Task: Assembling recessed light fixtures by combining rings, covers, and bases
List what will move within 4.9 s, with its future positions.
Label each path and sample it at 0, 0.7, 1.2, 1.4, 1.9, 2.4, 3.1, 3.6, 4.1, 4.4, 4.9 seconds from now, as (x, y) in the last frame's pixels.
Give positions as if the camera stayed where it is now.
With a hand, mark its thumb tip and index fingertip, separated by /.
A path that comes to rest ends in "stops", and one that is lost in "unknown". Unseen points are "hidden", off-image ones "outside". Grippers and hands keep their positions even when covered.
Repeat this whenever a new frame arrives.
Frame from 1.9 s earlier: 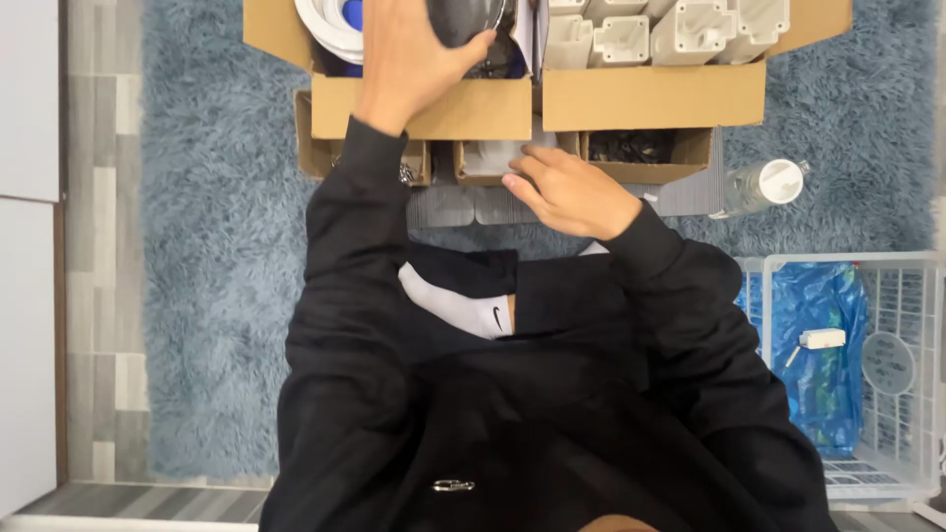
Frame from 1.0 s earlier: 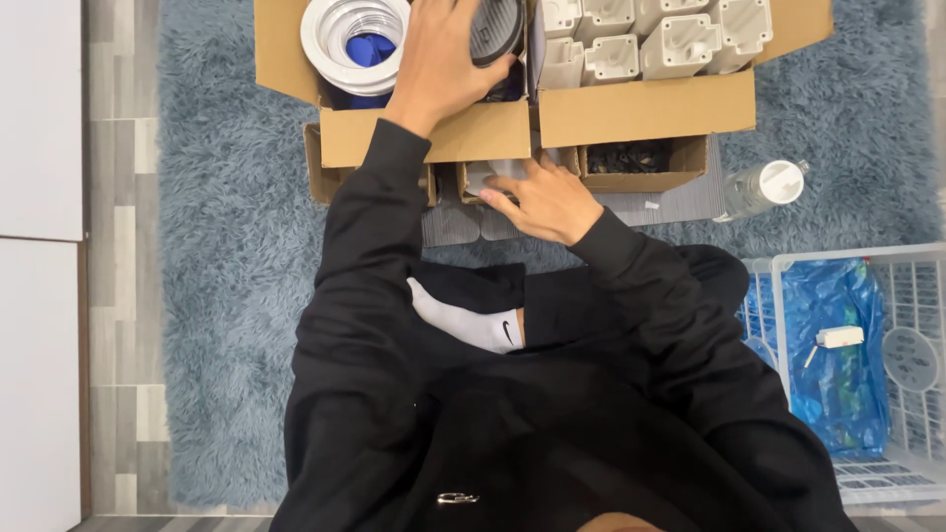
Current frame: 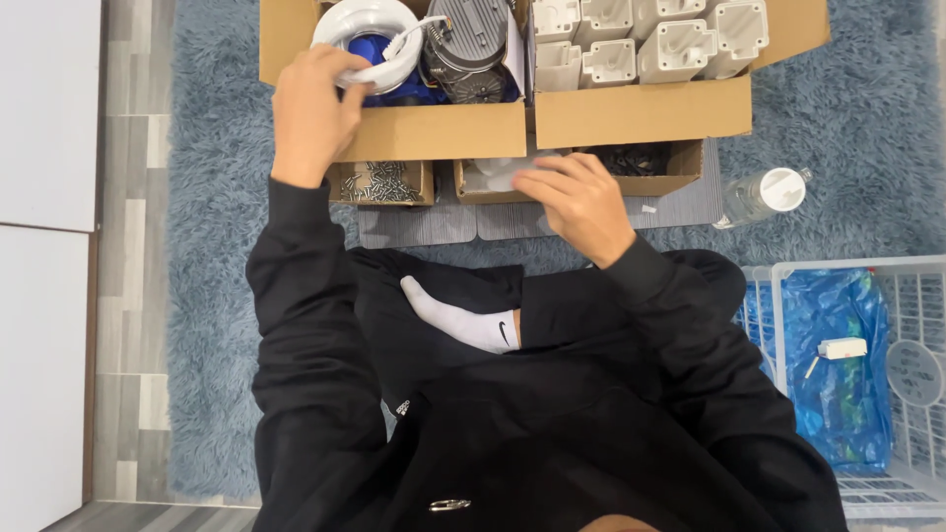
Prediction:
white plastic trim ring: (367, 44) (594, 116) (606, 110) (607, 118) (601, 123) (606, 119) (602, 120) (599, 123) (589, 127) (595, 130) (599, 120)
frosted round diffuser cover: (510, 171) (689, 119) (630, 112) (610, 106) (601, 121) (605, 120) (600, 121) (600, 122) (588, 126) (593, 127) (601, 117)
grey ribbed light base: (467, 27) (467, 27) (467, 27) (467, 27) (467, 27) (467, 27) (467, 27) (467, 27) (464, 34) (437, 32) (530, 169)
left hand: (366, 86)/(364, 71) (556, 127)/(549, 83) (597, 173)/(553, 88) (586, 174)/(554, 101) (577, 181)/(551, 118) (578, 185)/(559, 120) (585, 181)/(568, 137) (454, 77)/(431, 68) (479, 61)/(452, 14) (469, 33)/(419, 1) (561, 217)/(530, 113)
right hand: (545, 194)/(518, 177) (724, 129)/(759, 92) (661, 118)/(675, 87) (644, 109)/(656, 81) (632, 124)/(642, 96) (606, 136)/(623, 110) (603, 152)/(612, 128) (612, 159)/(623, 131) (609, 170)/(625, 139) (614, 168)/(630, 138) (561, 232)/(591, 187)

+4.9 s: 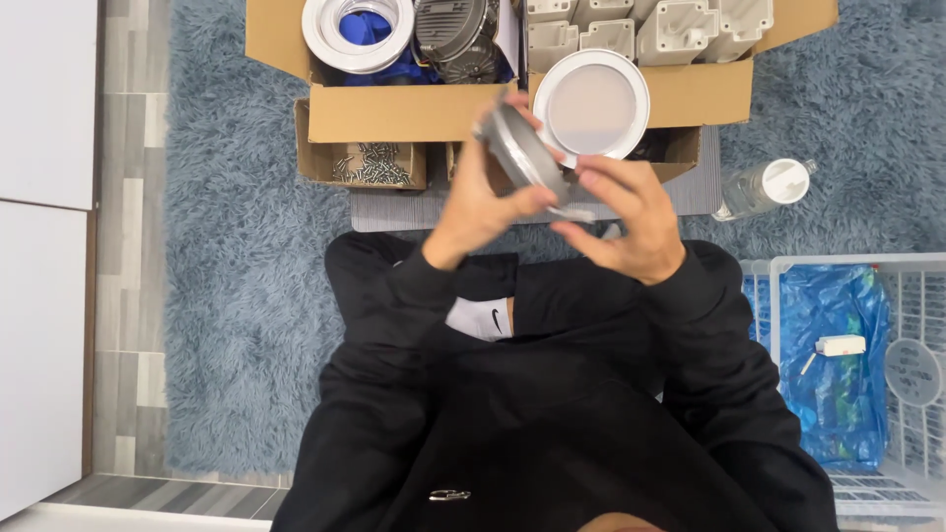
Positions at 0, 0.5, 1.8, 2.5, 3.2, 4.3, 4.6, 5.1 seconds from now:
white plastic trim ring: (591, 106) (591, 106) (591, 106) (591, 106) (591, 106) (596, 103) (603, 104) (621, 136)
grey ribbed light base: (522, 152) (607, 157) (592, 110) (592, 99) (592, 100) (598, 97) (599, 103) (601, 125)
left hand: (554, 203)/(526, 97) (579, 195)/(548, 98) (572, 130)/(568, 80) (574, 114)/(564, 73) (570, 106)/(561, 76) (569, 105)/(593, 74) (592, 149)/(619, 81) (609, 171)/(614, 106)
right hand: (556, 220)/(585, 173) (630, 198)/(647, 153) (605, 134)/(626, 74) (608, 112)/(628, 74) (609, 112)/(629, 76) (608, 115)/(634, 78) (609, 117)/(631, 83) (620, 147)/(647, 100)

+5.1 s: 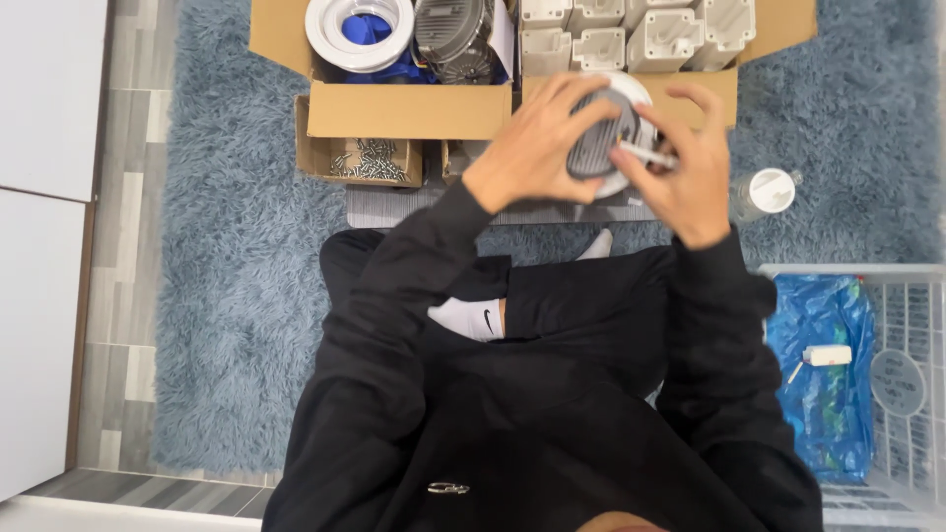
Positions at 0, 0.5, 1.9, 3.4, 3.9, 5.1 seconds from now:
white plastic trim ring: (612, 133) (557, 297) (564, 341) (876, 333) (840, 309) (835, 302)
frosted round diffuser cover: hidden hidden hidden (881, 334) (840, 309) (835, 302)
grey ribbed light base: (597, 133) (543, 293) (545, 337) hidden hidden hidden
left hand: (604, 177)/(609, 113) (552, 325)/(549, 253) (574, 394)/(564, 305) (494, 302)/(497, 278) (471, 292)/(471, 273) (483, 289)/(481, 272)
right hand: (614, 152)/(640, 109) (529, 351)/(583, 237) (554, 377)/(573, 273) (894, 360)/(889, 345) (840, 322)/(852, 320) (691, 244)/(689, 241)

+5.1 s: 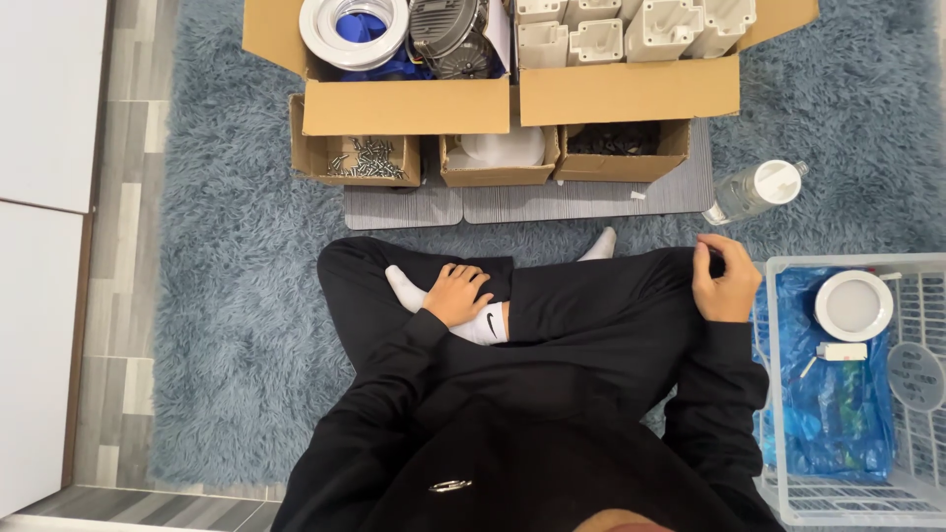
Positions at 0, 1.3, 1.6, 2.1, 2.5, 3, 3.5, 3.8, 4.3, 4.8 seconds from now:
white plastic trim ring: (353, 22) (353, 22) (353, 22) (353, 22) (382, 40) (350, 13) (316, 104) (381, 224) (427, 236) (466, 153)
frosted round diffuser cover: hidden hidden hidden hidden hidden hidden hidden hidden (460, 126) (589, 100)
left hand: (489, 296)/(487, 278) (490, 294)/(487, 276) (490, 293)/(487, 276) (504, 268)/(512, 256) (407, 44)/(385, 19) (348, 36)/(343, 20) (271, 111)/(278, 105) (339, 214)/(353, 208) (393, 240)/(402, 218) (439, 199)/(416, 133)
right hand: (700, 244)/(698, 241) (680, 247)/(687, 247) (679, 246)/(686, 246) (680, 244)/(688, 243) (681, 240)/(689, 237) (561, 197)/(556, 173) (436, 165)/(452, 160) (439, 159)/(470, 151) (497, 128)/(485, 130) (620, 107)/(646, 69)

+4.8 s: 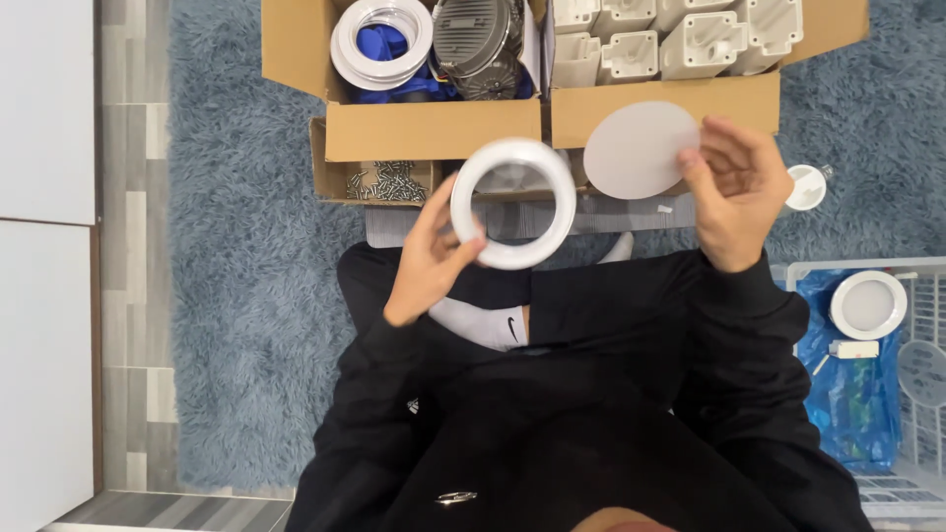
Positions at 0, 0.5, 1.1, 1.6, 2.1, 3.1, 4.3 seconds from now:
white plastic trim ring: (513, 204) (540, 152) (547, 157) (551, 159) (546, 164) (557, 154) (559, 142)
frosted round diffuser cover: (643, 149) (571, 146) (551, 155) (553, 159) (550, 165) (559, 155) (560, 142)
left hand: (481, 248)/(456, 178) (538, 207)/(481, 139) (551, 218)/(504, 146) (556, 221)/(507, 151) (538, 205)/(500, 155) (535, 188)/(493, 129) (497, 50)/outside
right hand: (677, 159)/(708, 123) (602, 142)/(613, 103) (576, 153)/(585, 120) (563, 164)/(581, 123) (564, 172)/(580, 128) (549, 209)/(575, 138) (552, 204)/(576, 127)

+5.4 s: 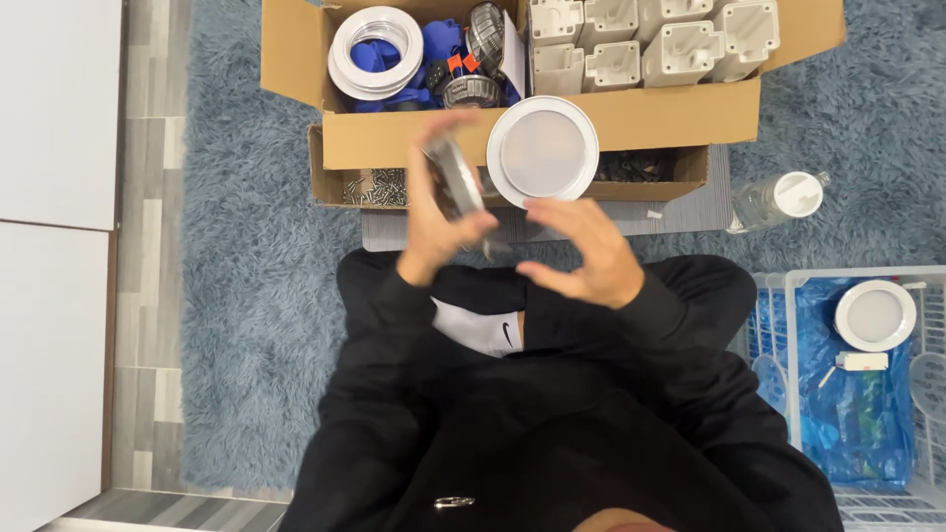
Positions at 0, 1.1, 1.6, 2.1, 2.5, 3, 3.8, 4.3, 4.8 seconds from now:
white plastic trim ring: (542, 152) (542, 152) (542, 152) (542, 152) (542, 152) (543, 146) (546, 149) (563, 270) (553, 339)
grey ribbed light base: (455, 179) (544, 220) (546, 213) (547, 140) (546, 139) (545, 143) (546, 145) (542, 265) (537, 335)
left hand: (502, 222)/(449, 113) (531, 238)/(518, 181) (523, 226)/(518, 177) (524, 151)/(524, 111) (519, 148)/(525, 111) (523, 150)/(524, 114) (552, 189)/(560, 118) (560, 305)/(549, 220) (551, 376)/(547, 293)
right hand: (519, 267)/(529, 207) (574, 222)/(581, 187) (566, 221)/(584, 184) (568, 148)/(584, 120) (564, 148)/(582, 122) (563, 153)/(581, 126) (561, 157)/(581, 130) (556, 322)/(589, 204) (539, 390)/(558, 268)

